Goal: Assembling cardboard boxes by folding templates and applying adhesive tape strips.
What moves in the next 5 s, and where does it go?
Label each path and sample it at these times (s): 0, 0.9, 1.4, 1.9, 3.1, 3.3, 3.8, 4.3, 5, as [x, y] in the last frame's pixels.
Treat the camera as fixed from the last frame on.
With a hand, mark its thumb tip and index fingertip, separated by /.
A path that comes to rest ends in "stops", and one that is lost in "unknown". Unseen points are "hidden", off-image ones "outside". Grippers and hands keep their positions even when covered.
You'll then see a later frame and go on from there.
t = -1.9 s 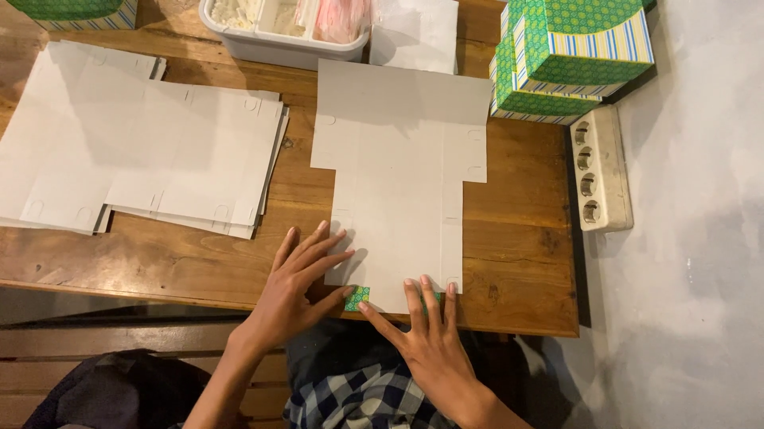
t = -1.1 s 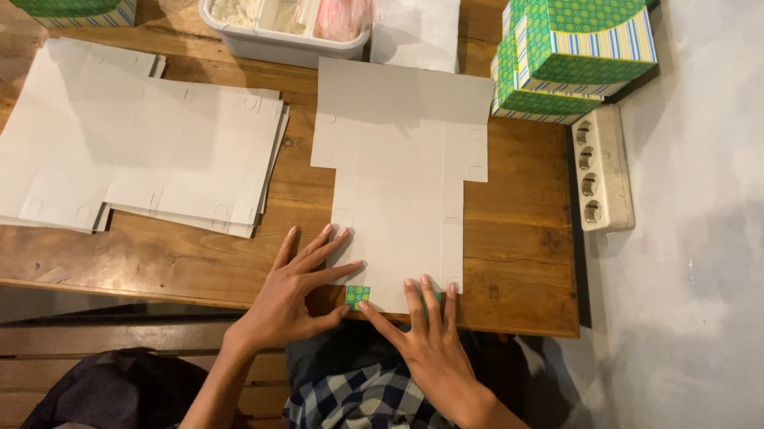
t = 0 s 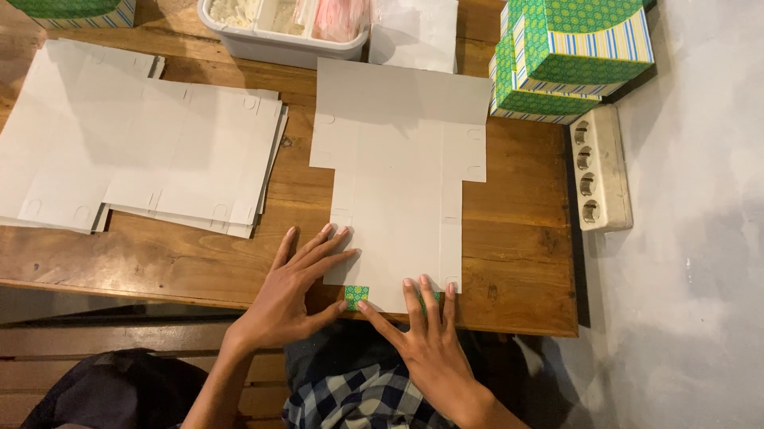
left hand: [353, 305]/[359, 250] [353, 304]/[356, 246] [352, 294]/[372, 278] [336, 310]/[340, 295] [422, 331]/[397, 271] [447, 347]/[429, 281] [453, 352]/[434, 280] [448, 350]/[434, 281] [447, 348]/[434, 280]
right hand: [424, 335]/[363, 307] [424, 336]/[363, 306] [452, 317]/[418, 308] [455, 313]/[457, 312] [431, 288]/[437, 279] [444, 285]/[436, 280] [444, 273]/[458, 240] [442, 262]/[458, 232] [445, 283]/[454, 243]

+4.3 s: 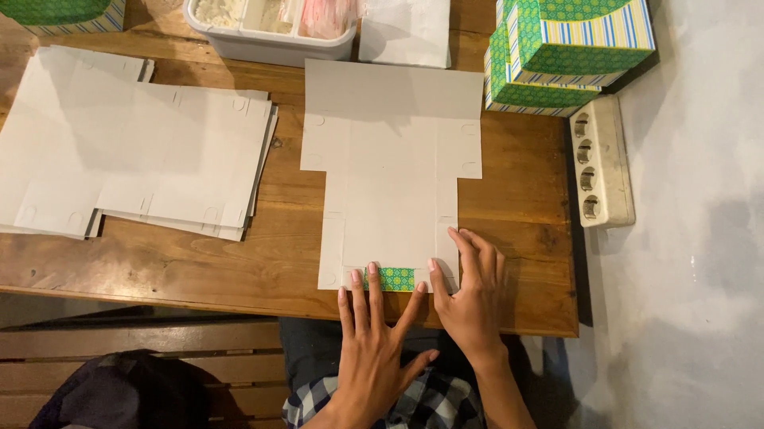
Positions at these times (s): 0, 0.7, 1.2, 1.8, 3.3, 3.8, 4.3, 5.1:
left hand: [441, 351]/[424, 282] [440, 349]/[424, 281] [439, 350]/[424, 282] [432, 347]/[425, 283] [341, 292]/[328, 237] [339, 287]/[342, 215] [344, 289]/[350, 210] [344, 288]/[349, 210]
right hand: [433, 263]/[449, 232] [436, 284]/[444, 243] [437, 269]/[450, 235] [434, 287]/[439, 244] [391, 322]/[357, 280] stops

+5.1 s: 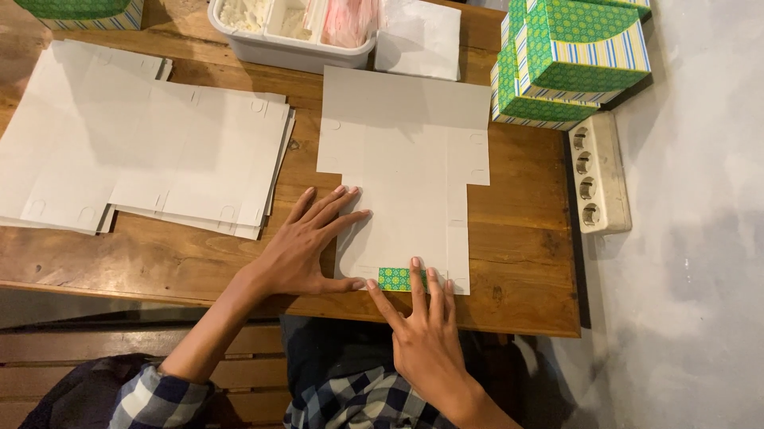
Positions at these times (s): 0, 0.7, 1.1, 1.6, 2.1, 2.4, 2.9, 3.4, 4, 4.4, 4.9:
left hand: [362, 287]/[369, 212] [364, 278]/[370, 211] [363, 288]/[370, 212] [363, 285]/[372, 213] [364, 289]/[369, 224] [377, 296]/[363, 278] [360, 291]/[361, 278] [351, 290]/[360, 290] [363, 298]/[376, 291] [381, 306]/[376, 303] [383, 320]/[419, 267]
right hand: [400, 324]/[370, 281] [401, 323]/[370, 280] [400, 323]/[370, 281] [402, 324]/[372, 281] [402, 311]/[404, 265] [449, 294]/[463, 265] [471, 293]/[470, 279] [481, 293]/[468, 290] [499, 297]/[472, 298] [472, 300]/[466, 300] [460, 299]/[484, 261]

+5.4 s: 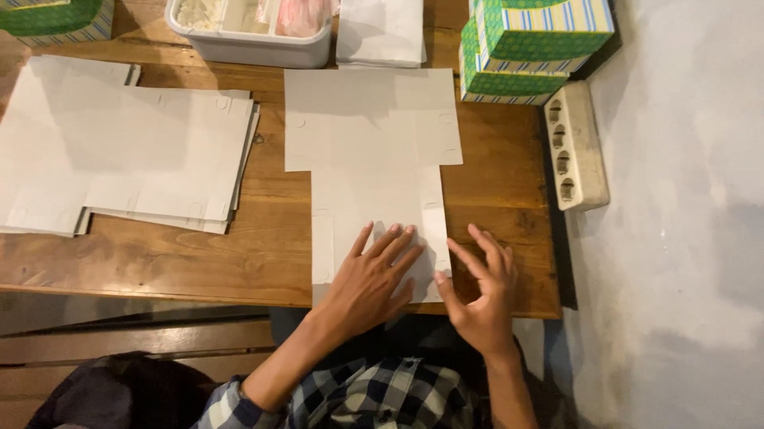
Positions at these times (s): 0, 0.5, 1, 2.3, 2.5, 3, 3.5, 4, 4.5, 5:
right hand: [432, 275]/[443, 241] [429, 281]/[419, 254] [423, 280]/[432, 258] [424, 225]/[440, 220] [423, 220]/[441, 219] [422, 224]/[438, 219] [425, 263]/[443, 256] [426, 259]/[458, 260] [426, 224]/[457, 223] [426, 231]/[458, 228]

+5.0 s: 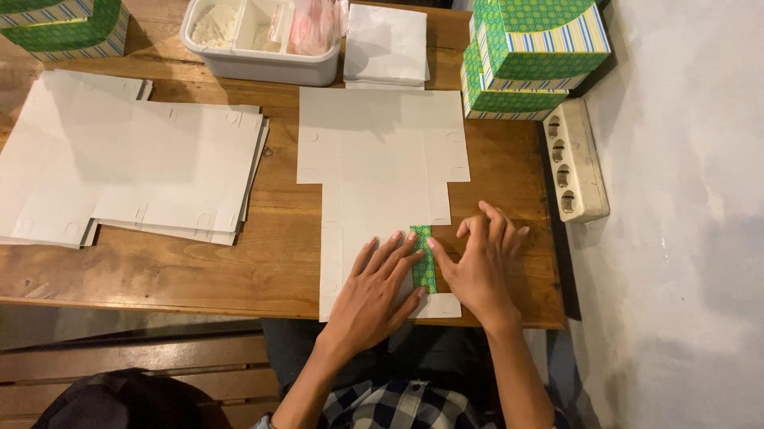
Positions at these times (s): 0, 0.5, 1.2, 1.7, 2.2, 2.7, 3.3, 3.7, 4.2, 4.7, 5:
left hand: [424, 290]/[424, 251] [364, 275]/[337, 239] [363, 296]/[319, 252] [365, 294]/[322, 250] [374, 294]/[361, 253] [375, 295]/[360, 258] [348, 272]/[345, 252] [344, 235]/[331, 217] [344, 265]/[334, 225] [344, 286]/[335, 237] [339, 262]/[329, 216]
right hand: [431, 243]/[462, 240] [432, 282]/[442, 263] [431, 289]/[393, 242] [423, 288]/[388, 240] [403, 285]/[364, 243] [396, 293]/[357, 253] [414, 303]/[363, 253] [390, 291]/[363, 250] [365, 295]/[353, 255] [360, 292]/[354, 255] [360, 291]/[354, 254]

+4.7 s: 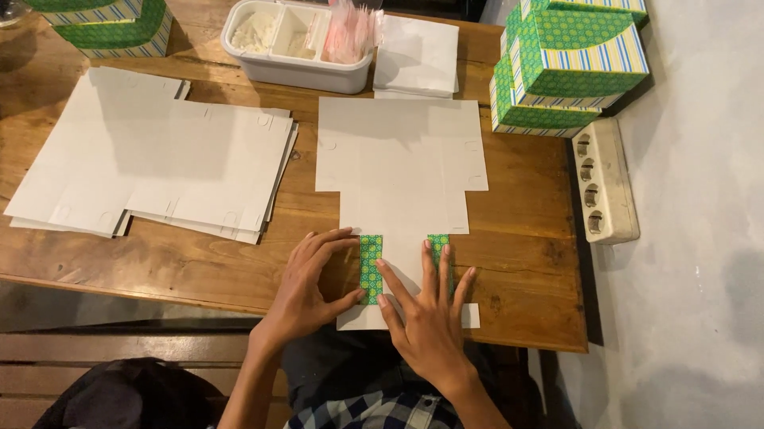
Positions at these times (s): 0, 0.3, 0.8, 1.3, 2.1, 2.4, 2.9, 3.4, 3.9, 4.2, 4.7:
left hand: [365, 292]/[359, 242] [361, 267]/[354, 220] [360, 240]/[352, 198] [364, 288]/[349, 230] [362, 242]/[347, 195] [362, 247]/[348, 199] [360, 291]/[343, 234] [361, 263]/[342, 210] [361, 244]/[345, 195] [361, 267]/[348, 211] [358, 305]/[360, 229]
right hand: [380, 298]/[376, 261] [380, 298]/[376, 260] [381, 297]/[376, 261] [380, 299]/[376, 261] [379, 298]/[376, 260] [379, 298]/[376, 261] [379, 299]/[377, 261] [380, 299]/[377, 261] [379, 298]/[376, 261] [380, 298]/[377, 261] [403, 302]/[399, 262]

